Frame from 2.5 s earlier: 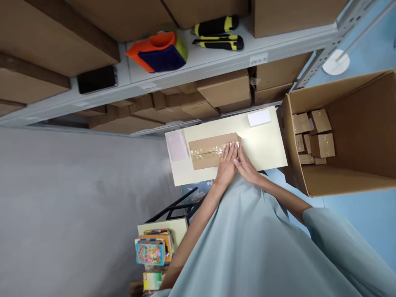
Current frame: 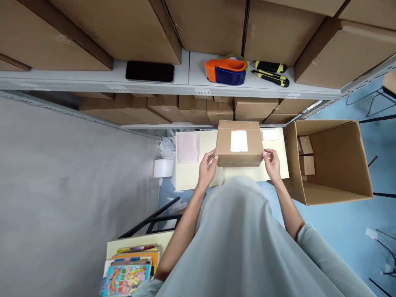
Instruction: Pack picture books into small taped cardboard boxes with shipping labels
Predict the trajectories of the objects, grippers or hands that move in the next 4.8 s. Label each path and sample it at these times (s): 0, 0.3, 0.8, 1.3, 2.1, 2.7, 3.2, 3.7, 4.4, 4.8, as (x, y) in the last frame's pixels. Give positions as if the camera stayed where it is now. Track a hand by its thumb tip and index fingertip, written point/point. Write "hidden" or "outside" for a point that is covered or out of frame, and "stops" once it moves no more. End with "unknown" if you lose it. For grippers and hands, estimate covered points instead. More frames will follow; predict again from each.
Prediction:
small cardboard box: (239, 144) (236, 152) (236, 152) (238, 149) (237, 153) (239, 152) stops
pink wrapped picture book: (187, 148) (187, 148) (187, 148) (187, 148) (187, 148) (187, 148) (188, 149) (191, 151) (198, 164) (234, 163)
left hand: (217, 156)/(217, 152) (216, 161)/(217, 165) (216, 143)/(219, 147) (212, 153)/(216, 152) (211, 159)/(208, 158) (199, 157)/(199, 155) (173, 155)/(173, 153) (180, 151)/(179, 151) (181, 169)/(184, 162) (220, 163)/(224, 159)
right hand: (264, 152)/(265, 151) (257, 160)/(256, 162) (257, 141)/(250, 149) (267, 151)/(258, 152) (264, 155)/(265, 155) (264, 151)/(269, 146) (179, 156)/(188, 148) (193, 151)/(199, 149) (202, 168)/(211, 163) (252, 161)/(251, 168)

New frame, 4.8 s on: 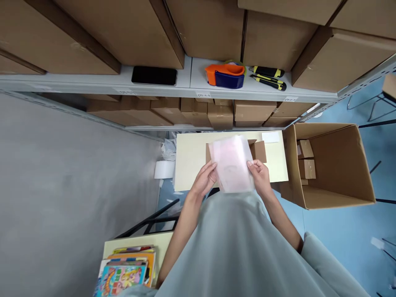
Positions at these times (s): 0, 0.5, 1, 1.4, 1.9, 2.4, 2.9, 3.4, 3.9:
small cardboard box: (256, 151) (256, 151) (256, 151) (256, 151) (256, 151) (234, 150) (233, 152) (235, 150) (237, 154)
pink wrapped picture book: (232, 164) (249, 165) (243, 166) (238, 158) (236, 147) (234, 157) (233, 158) (236, 156) (236, 156)
left hand: (218, 163)/(222, 159) (248, 168)/(244, 161) (237, 168)/(236, 167) (231, 162)/(228, 160) (235, 150)/(231, 155) (227, 172)/(228, 167) (223, 168)/(224, 165) (216, 162)/(207, 154) (223, 170)/(222, 160)
right hand: (248, 161)/(249, 168) (253, 168)/(250, 170) (249, 164)/(246, 162) (250, 162)/(249, 155) (252, 146)/(246, 143) (244, 152)/(240, 152) (243, 155)/(239, 154) (261, 153)/(265, 148) (249, 164)/(255, 163)

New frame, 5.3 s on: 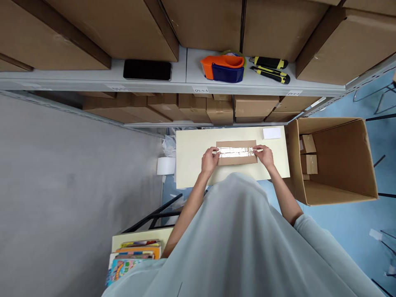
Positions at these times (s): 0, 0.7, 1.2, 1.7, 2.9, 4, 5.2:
orange and blue tape dispenser: (223, 68) (223, 68) (224, 69) (220, 69) (238, 167) (234, 172) (238, 149)
left hand: (219, 153)/(219, 151) (217, 146)/(217, 143) (214, 82)/(218, 78) (216, 78)/(220, 75) (218, 165)/(223, 162) (211, 166)/(213, 168) (210, 153)/(210, 154)
right hand: (255, 151)/(254, 150) (254, 146)/(252, 143) (232, 82)/(229, 73) (220, 80)/(226, 70) (234, 177)/(238, 166) (231, 183)/(238, 177) (231, 158)/(244, 155)

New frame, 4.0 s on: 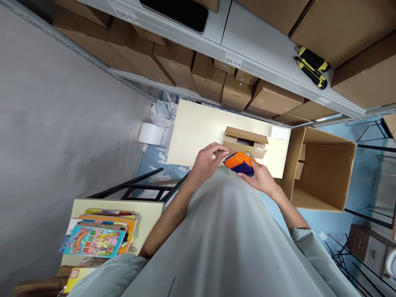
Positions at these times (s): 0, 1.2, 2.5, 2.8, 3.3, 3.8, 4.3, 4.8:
orange and blue tape dispenser: (240, 163) (251, 141) (252, 138) (252, 138) (252, 141) (249, 144) stops
left hand: (228, 152)/(228, 155) (221, 137)/(219, 138) (223, 135)/(219, 137) (223, 134)/(219, 137) (222, 138)/(219, 139) (220, 141)/(219, 142) (222, 141)/(221, 142) (221, 142)/(217, 135)
right hand: (237, 173)/(244, 169) (247, 149)/(257, 149) (247, 145)/(258, 143) (247, 144)/(258, 143) (245, 148)/(258, 145) (242, 152)/(252, 149) (242, 153)/(254, 150) (242, 156)/(253, 151)

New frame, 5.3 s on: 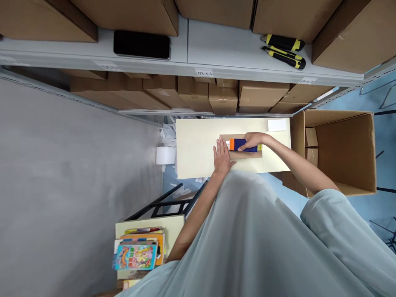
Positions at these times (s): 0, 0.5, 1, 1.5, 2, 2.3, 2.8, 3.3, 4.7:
orange and blue tape dispenser: (245, 145) (246, 145) (253, 142) (285, 140) (284, 143) (275, 146) (274, 149) (266, 119) (229, 45)
left hand: (240, 159)/(225, 139) (236, 154)/(225, 137) (238, 154)/(223, 137) (240, 155)/(223, 137) (239, 156)/(223, 137) (239, 156)/(222, 137) (240, 158)/(225, 138) (234, 133)/(238, 130) (230, 121)/(233, 121)
right hand: (237, 154)/(247, 149) (235, 155)/(246, 151) (245, 151)/(252, 147) (280, 149)/(284, 147) (277, 151)/(284, 149) (271, 151)/(274, 150) (269, 154)/(270, 152) (265, 128)/(271, 126) (248, 66)/(250, 51)

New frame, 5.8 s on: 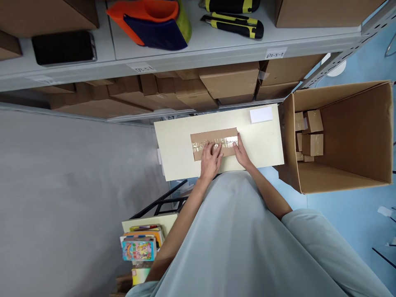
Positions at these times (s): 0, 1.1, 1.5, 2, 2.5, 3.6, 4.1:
small cardboard box: (214, 144) (214, 147) (211, 141) (216, 140) (222, 143) (223, 146) (224, 146)
left hand: (221, 153)/(220, 144) (197, 151)/(195, 144) (192, 160)/(189, 156) (197, 158)/(196, 156) (205, 163)/(204, 161) (226, 153)/(228, 146) (252, 135)/(255, 129)
right hand: (235, 141)/(240, 132) (232, 149)/(237, 140) (236, 159)/(240, 151) (239, 156)/(241, 151) (245, 157)/(245, 153) (235, 155)/(233, 145) (263, 125)/(264, 116)

